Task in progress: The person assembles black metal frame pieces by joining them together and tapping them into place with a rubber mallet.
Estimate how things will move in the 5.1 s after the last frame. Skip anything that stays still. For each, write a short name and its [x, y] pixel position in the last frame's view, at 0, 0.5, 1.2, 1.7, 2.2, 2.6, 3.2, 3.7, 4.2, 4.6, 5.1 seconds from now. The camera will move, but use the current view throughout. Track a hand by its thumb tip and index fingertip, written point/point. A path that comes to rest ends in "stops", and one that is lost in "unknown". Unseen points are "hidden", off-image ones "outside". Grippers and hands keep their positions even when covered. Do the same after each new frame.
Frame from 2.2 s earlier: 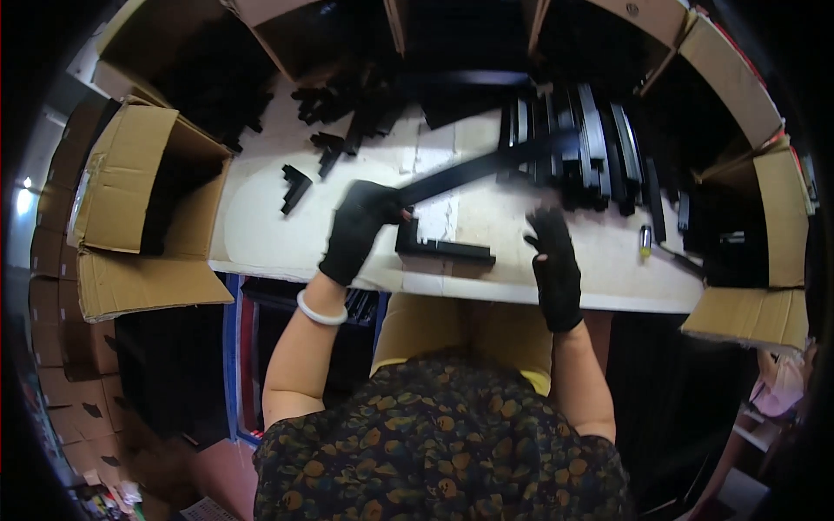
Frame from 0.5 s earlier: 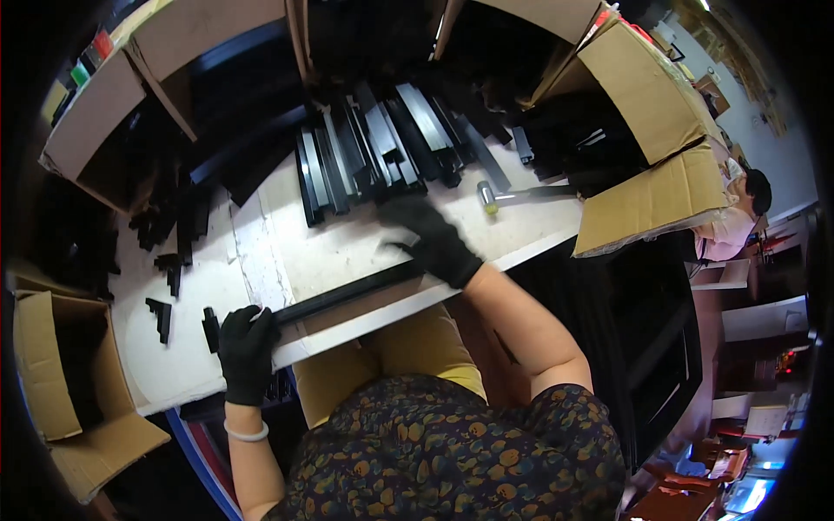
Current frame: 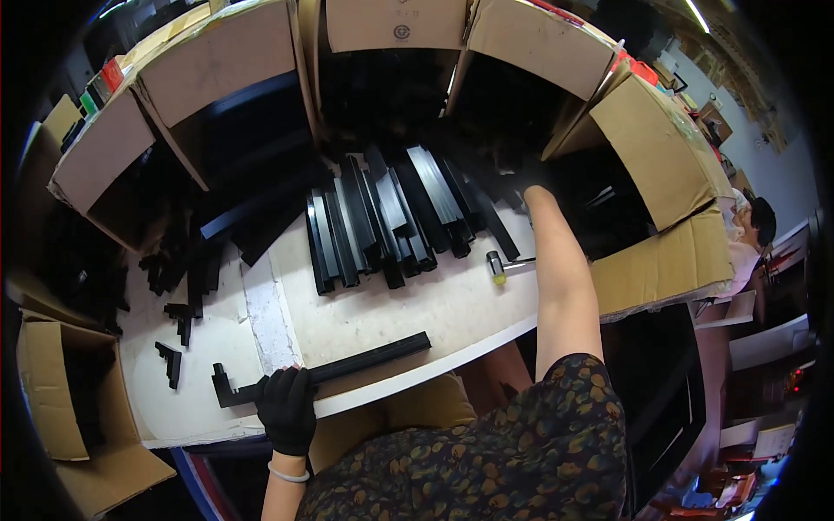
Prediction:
long black metal rail: [365, 358] [357, 357] [362, 361] [361, 353] [348, 358] [348, 366] [341, 348] [334, 347] [316, 353] stops
black corner connector with sleeve: [228, 395] [223, 397] [225, 401] [224, 391] [219, 406] [215, 398] [193, 374] [216, 389] stops
black corner connector: hidden hidden hidden [473, 310] [450, 313] [448, 329] [440, 314] [441, 295] [441, 300] stops
short black metal profile: hidden hidden hidden hidden hidden hidden hidden hidden [375, 296] [308, 352] [139, 377]
left hand: [304, 390]/[297, 375] [302, 386]/[296, 369] [306, 392]/[299, 375] [304, 380]/[297, 363] [328, 374]/[326, 350] [322, 378]/[336, 354] [322, 355]/[336, 331] [337, 345]/[351, 326] [335, 332]/[321, 292] [308, 337]/[310, 313] [154, 359]/[156, 334]
right hand: [505, 167]/[510, 151] [488, 219]/[486, 200] [497, 141]/[514, 136] [475, 310]/[451, 280] [439, 328]/[449, 308] [438, 344]/[443, 323] [416, 335]/[420, 313] [427, 199]/[437, 189] [413, 301]/[401, 303] [371, 350]/[357, 355] [365, 353]/[353, 339]

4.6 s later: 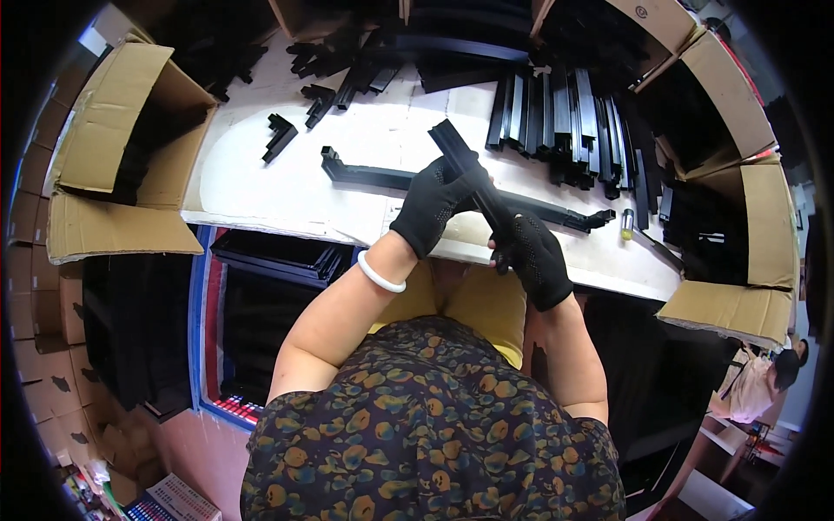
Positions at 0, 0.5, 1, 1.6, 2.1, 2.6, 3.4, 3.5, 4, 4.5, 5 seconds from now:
long black metal rail: [472, 195] [472, 195] [452, 189] [456, 188] [457, 188] [446, 188] [480, 189] stops
short black metal profile: [474, 180] [284, 86] [298, 96] [280, 94] [289, 105] [310, 116] [303, 125] stops
short black metal profile: hidden hidden hidden hidden hidden hidden hidden hidden hidden [183, 114] [222, 129]
left hand: [476, 170]/[476, 158] [307, 93]/[326, 75] [339, 130]/[335, 107] [331, 123]/[327, 113] [333, 141]/[332, 134] [353, 149]/[348, 136] [137, 137]/[119, 139] [131, 129]/[115, 131] [129, 113]/[116, 113] [179, 126]/[173, 117] [236, 145]/[218, 139]
right hand: [521, 218]/[497, 218] [502, 222]/[503, 202] [500, 209]/[498, 195] [504, 208]/[502, 197] [503, 208]/[501, 197] [494, 213]/[490, 199] [467, 243]/[460, 228] [470, 242]/[465, 227] [459, 234]/[454, 220] [458, 231]/[450, 217] [453, 227]/[446, 216]

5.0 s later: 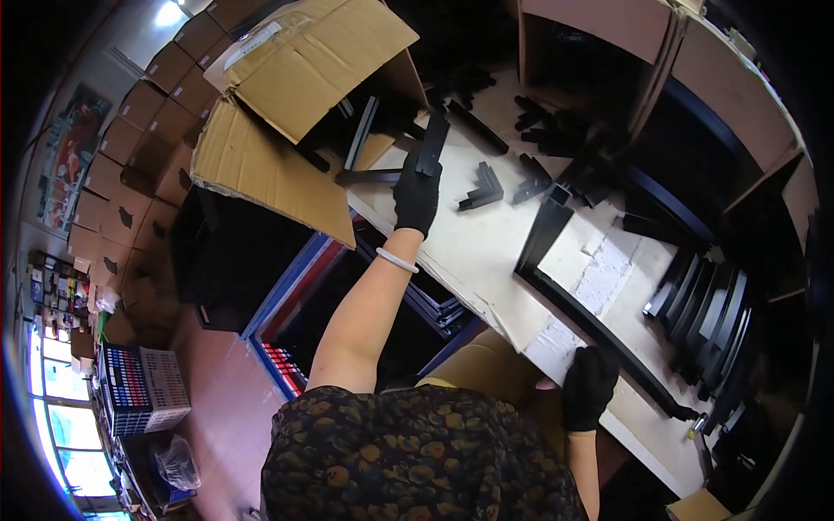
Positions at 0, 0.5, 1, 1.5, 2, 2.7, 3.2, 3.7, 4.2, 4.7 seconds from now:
long black metal rail: [615, 349] [615, 349] [615, 349] [615, 349] [621, 349] [614, 344] [704, 278] [720, 234] [728, 244] [728, 244]
black corner connector with sleeve: [525, 270] [525, 270] [525, 270] [525, 270] [515, 260] [515, 260] [622, 170] hidden hidden hidden
black corner connector: [679, 413] [679, 413] [679, 413] [679, 413] [677, 409] [678, 411] [741, 368] hidden hidden hidden
short black metal profile: [545, 231] [545, 231] [545, 231] [545, 231] [529, 225] [525, 222] [657, 102] hidden hidden hidden
short black metal profile: hidden [413, 148] [564, 318] [595, 376] [735, 406] [715, 411] [795, 365] hidden hidden hidden
short black metal profile: [431, 143] [453, 177] stops
left hand: [437, 167]/[421, 147] [399, 167]/[397, 156] [500, 325]/[511, 295] [579, 360]/[602, 330] [604, 351]/[630, 345] [605, 348]/[628, 347] [655, 347]/[684, 342] [557, 207]/[560, 187] [542, 178]/[530, 164] [549, 192]/[534, 154]
right hand: [582, 363]/[584, 352] [581, 365]/[581, 355] [646, 388]/[645, 337] [602, 407]/[617, 386] [709, 401]/[718, 396] [690, 407]/[700, 399] [758, 366]/[761, 364] [756, 339]/[761, 343] [739, 381]/[754, 373] [662, 402]/[676, 392]

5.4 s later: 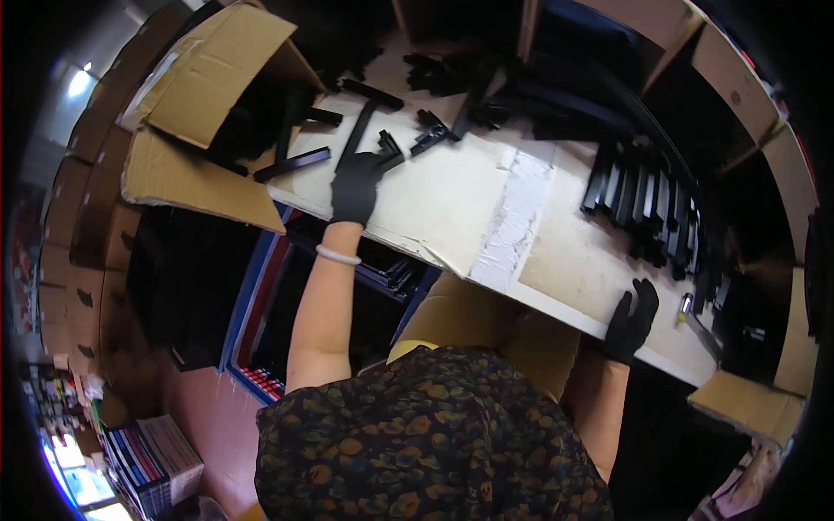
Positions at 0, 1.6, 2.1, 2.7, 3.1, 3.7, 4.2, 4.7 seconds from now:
black corner connector: [390, 156] [493, 253] [502, 251] [504, 260] [503, 257] [485, 244] [470, 234] [467, 228]
small black metal sleeve: hidden [704, 281] [589, 282] [579, 278] [560, 275] [530, 247] stops
left hand: [378, 166]/[384, 157] [490, 259]/[504, 229] [505, 275]/[507, 209] [522, 275]/[526, 244] [526, 278]/[525, 249] [495, 250]/[507, 221] [496, 117]/[502, 92] [498, 217]/[518, 202]
right hand: [631, 296]/[638, 281] [710, 308]/[715, 296] [623, 288]/[621, 296] [575, 284]/[578, 265] [553, 287]/[553, 263] [578, 252]/[591, 233] [588, 265]/[589, 255] [572, 268]/[588, 233]

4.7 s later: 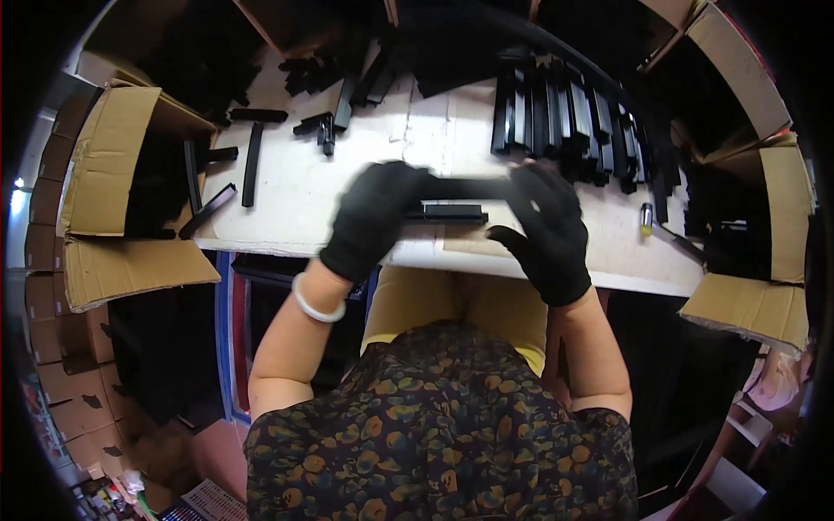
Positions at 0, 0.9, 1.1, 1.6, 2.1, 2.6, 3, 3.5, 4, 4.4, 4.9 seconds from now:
black corner connector: [393, 211] [385, 202] [381, 205] [351, 216] [354, 219] [325, 209] [328, 215] [318, 218] [333, 181] [336, 188] [341, 197]
small black metal sleeve: [455, 214] hidden hidden hidden hidden hidden [371, 217] [354, 219] [379, 184] [378, 191] [377, 201]
long black metal rail: [463, 189] [540, 221] [531, 229] [504, 240] [502, 253] [475, 220] [484, 217] [482, 222] [511, 199] [501, 206] [495, 214]
black corner connector: hidden hidden hidden hidden hidden [614, 244] [600, 243] [598, 250] [614, 234] [615, 237] [617, 240]
left hand: [407, 195]/[422, 173] [453, 227]/[465, 206] [448, 232]/[460, 211] [447, 241]/[453, 216] [449, 244]/[456, 222] [411, 228]/[424, 199] [452, 232]/[474, 207] [443, 233]/[478, 216] [479, 210]/[513, 199] [370, 153]/[373, 131] [252, 175]/[247, 172]
right hand: [503, 224]/[504, 182] [541, 226]/[534, 213] [536, 235]/[529, 218] [657, 159]/[659, 148] [690, 155]/[691, 145] [628, 231]/[639, 212] [576, 240]/[599, 234] [570, 251]/[595, 239] [592, 233]/[609, 221] [598, 235]/[602, 228] [570, 249]/[571, 231]

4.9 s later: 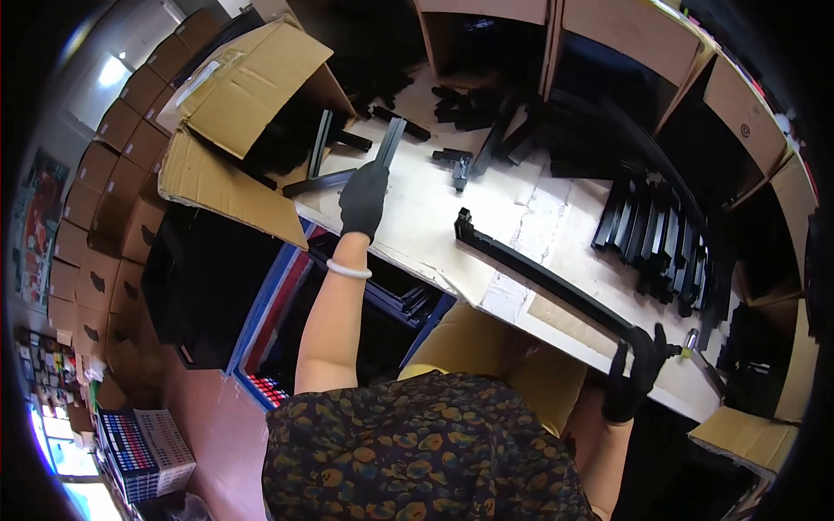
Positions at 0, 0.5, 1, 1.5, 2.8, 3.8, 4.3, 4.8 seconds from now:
short black metal profile: [387, 150] [611, 302] [721, 342] [714, 349] [720, 338] [717, 344] [718, 330] [702, 340]
short black metal profile: hidden [623, 222] [613, 216] [585, 193] [516, 153] [465, 167] [449, 171] [439, 179]
left hand: [383, 171]/[377, 166] [576, 331]/[593, 302] [594, 248]/[608, 213] [554, 186]/[556, 184] [490, 199]/[501, 170] [484, 200]/[483, 196] [468, 202]/[464, 197] [456, 203]/[453, 183]
right hand: [626, 346]/[634, 331] [572, 313]/[567, 299] [699, 342]/[704, 332] [690, 349]/[696, 336] [689, 342]/[694, 329] [690, 346]/[696, 332] [694, 319]/[693, 326] [707, 349]/[697, 318]

